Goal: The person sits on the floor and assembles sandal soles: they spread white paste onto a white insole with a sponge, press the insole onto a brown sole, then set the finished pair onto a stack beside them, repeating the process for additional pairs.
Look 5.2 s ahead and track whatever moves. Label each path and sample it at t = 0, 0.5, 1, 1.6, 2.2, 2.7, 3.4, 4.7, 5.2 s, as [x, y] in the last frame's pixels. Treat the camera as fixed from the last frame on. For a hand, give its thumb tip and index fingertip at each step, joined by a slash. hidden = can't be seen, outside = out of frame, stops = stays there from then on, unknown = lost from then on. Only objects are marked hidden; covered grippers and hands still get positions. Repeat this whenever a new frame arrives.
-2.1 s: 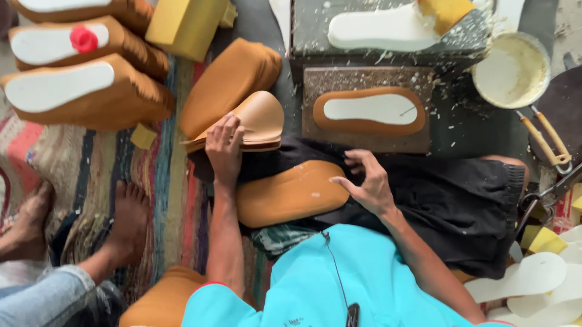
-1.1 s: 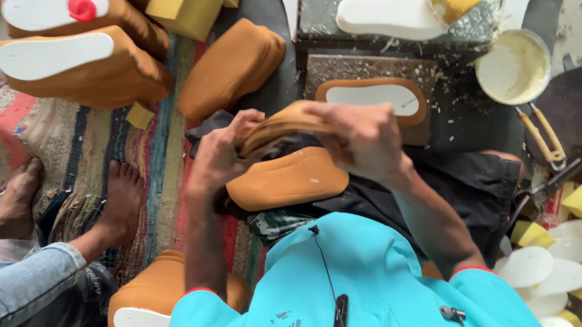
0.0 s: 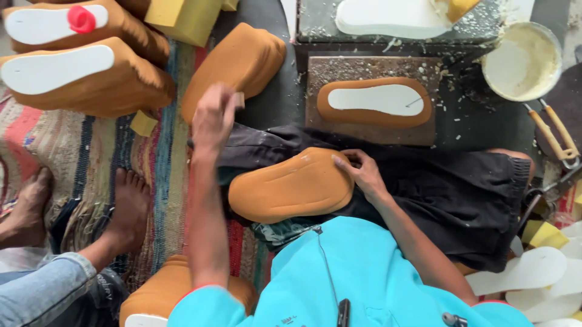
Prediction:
bunch of brown sole sheets: [291, 186] [296, 183] [296, 183] [296, 183] [296, 183] [296, 183] [302, 162] [312, 210] [517, 221]
left hand: [237, 100]/[230, 98] [250, 52]/[237, 36] [248, 43]/[245, 49] [251, 44]/[237, 37] [244, 52]/[236, 52] [98, 131]/[83, 127] [260, 201]/[255, 173] [301, 228]/[310, 179] [372, 232]/[375, 180]
right hand: [337, 160]/[339, 155] [364, 151]/[370, 146] [363, 154]/[369, 148] [362, 151]/[367, 146] [376, 158]/[383, 150] [324, 161]/[326, 148] [332, 154]/[327, 136] [327, 215]/[338, 194] [511, 260]/[519, 201]

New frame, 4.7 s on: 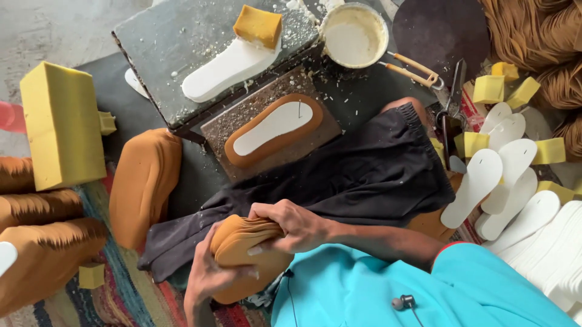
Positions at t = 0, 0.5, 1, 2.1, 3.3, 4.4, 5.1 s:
bunch of brown sole sheets: [247, 255] [372, 170] hidden [418, 16] stops
yellow paste sponge: [258, 26] [258, 26] [258, 26] [258, 26] [258, 26] [258, 26] [350, 17]
brown sole sheet: [142, 186] [142, 186] [142, 186] [142, 186] [255, 161] [249, 116] [249, 116]
left hand: [257, 272]/[242, 225] [301, 241]/[272, 201] [204, 222]/[179, 213] [80, 212]/[68, 219] [218, 186]/[207, 178] [202, 143]/[190, 139] [198, 103]/[184, 89]
right hand: [258, 253]/[257, 228] [393, 199]/[367, 152] unknown

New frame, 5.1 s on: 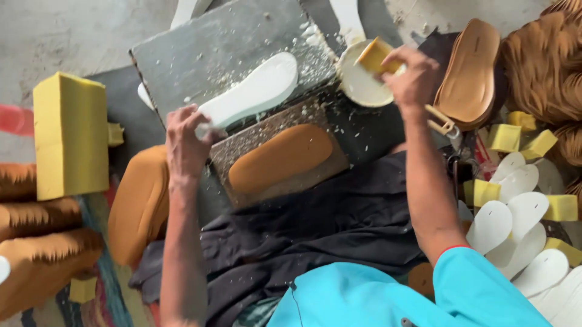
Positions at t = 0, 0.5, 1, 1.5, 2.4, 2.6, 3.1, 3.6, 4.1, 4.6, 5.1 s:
yellow paste sponge: [377, 58] [374, 58] [316, 45] [292, 64] [302, 89] [331, 74] [265, 91] stops
white insole: [249, 93] [249, 93] [249, 93] [249, 93] [249, 93] [249, 93] [137, 149] [245, 197] [273, 162] [274, 155] [279, 160]
left hand: [217, 132]/[205, 118] [220, 125]/[208, 119] [214, 131]/[215, 123] [248, 85]/[242, 78] [214, 130]/[214, 122] [204, 132]/[204, 129] [110, 179]/[103, 178] [194, 218]/[195, 219] [224, 187]/[208, 178] [240, 172]/[227, 168] [246, 175]/[232, 170]
right hand: [374, 74]/[384, 64] [362, 70]/[373, 51] [303, 65]/[300, 51] [300, 82]/[297, 68] [303, 105]/[299, 91] [331, 82]/[338, 59] [263, 89]/[258, 60] [296, 165]/[293, 149] [316, 146]/[320, 133] [315, 146]/[314, 146] [316, 174]/[287, 154]

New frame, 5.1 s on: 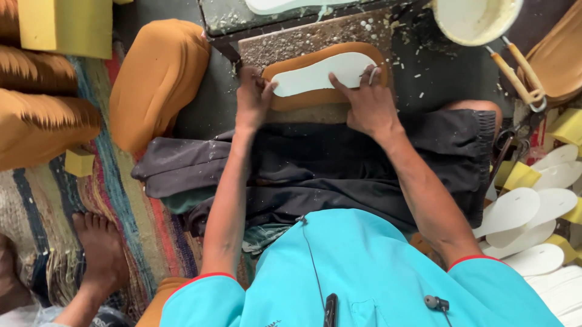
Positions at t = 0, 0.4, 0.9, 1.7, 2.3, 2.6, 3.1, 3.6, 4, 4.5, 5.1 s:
yellow paste sponge: outside outside outside outside outside outside outside outside outside outside [332, 34]
brown sole sheet: [155, 84] [155, 84] [155, 84] [324, 83] [326, 60] [326, 67] [346, 79] stops
left hand: [275, 82]/[261, 72] [222, 71]/[219, 68] [122, 62]/[105, 56] [262, 128]/[259, 100] [267, 79]/[258, 67] [266, 76]/[257, 68] [270, 16]/outside [267, 24]/outside [262, 12]/outside [261, 27]/[254, 22] outside
right hand: [354, 105]/[332, 70] [399, 95]/[394, 85] [367, 118]/[369, 119] [376, 85]/[386, 80] [366, 61]/[378, 48] [368, 57]/[384, 43] outside outside outside outside [326, 65]/[326, 29]

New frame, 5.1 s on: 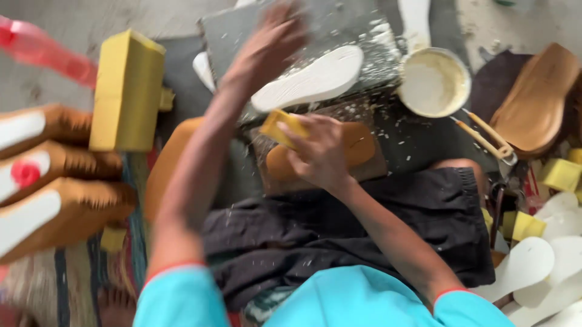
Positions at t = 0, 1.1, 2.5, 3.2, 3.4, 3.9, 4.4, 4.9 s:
yellow paste sponge: [284, 128] [308, 83] stops
white insole: [309, 81] [228, 149] [304, 153] [308, 150] [308, 150] [308, 150] hidden hidden
brown sole sheet: [169, 163] [169, 163] [169, 163] [169, 163] [169, 163] [297, 190] [307, 141] [307, 144]
left hand: [293, 66]/[305, 42] [172, 198]/[164, 189] [268, 167]/[254, 159] [241, 164]/[246, 157] [158, 171]/[146, 169] [263, 207]/[272, 199] [265, 160]/[258, 146] [264, 159]/[255, 161]
right hand: [290, 148]/[282, 125] [283, 131]/[292, 95] [342, 154]/[338, 153] [355, 162]/[346, 150] [411, 147]/[404, 143] [316, 201]/[327, 164] [350, 128]/[354, 123] [341, 137]/[351, 130]

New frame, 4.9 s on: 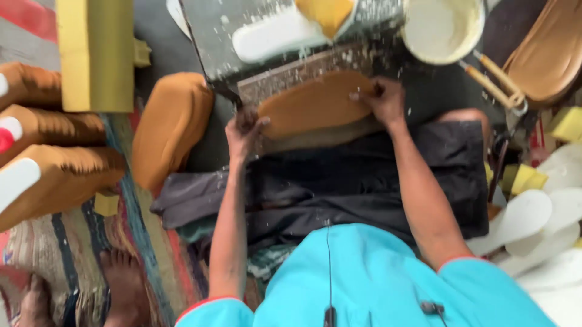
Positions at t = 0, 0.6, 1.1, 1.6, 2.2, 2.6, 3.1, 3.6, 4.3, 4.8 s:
yellow paste sponge: [325, 13] [325, 13] [412, 14] [468, 13] outside outside [295, 79] [405, 20] [353, 12] [353, 12]
white insole: [284, 34] [284, 34] [284, 34] [284, 34] [284, 34] [284, 34] [284, 34] [284, 34] [275, 127] [311, 111]
left hand: [266, 119]/[256, 120] [262, 120]/[250, 110] [257, 72]/[244, 56] [251, 78]/[257, 60] [244, 79]/[260, 67] [277, 35]/[274, 30] [300, 17]/outside [246, 75]/[249, 60] [212, 150]/[205, 141] [258, 132]/[236, 114]
right hand: [353, 96]/[364, 89] [361, 87]/[376, 78] [402, 31]/[420, 16] [444, 33]/[458, 11] [353, 20]/[357, 7] [357, 15]/outside [298, 104]/[291, 80] [382, 41]/[389, 16] [330, 102]/[333, 80] [366, 93]/[375, 80]

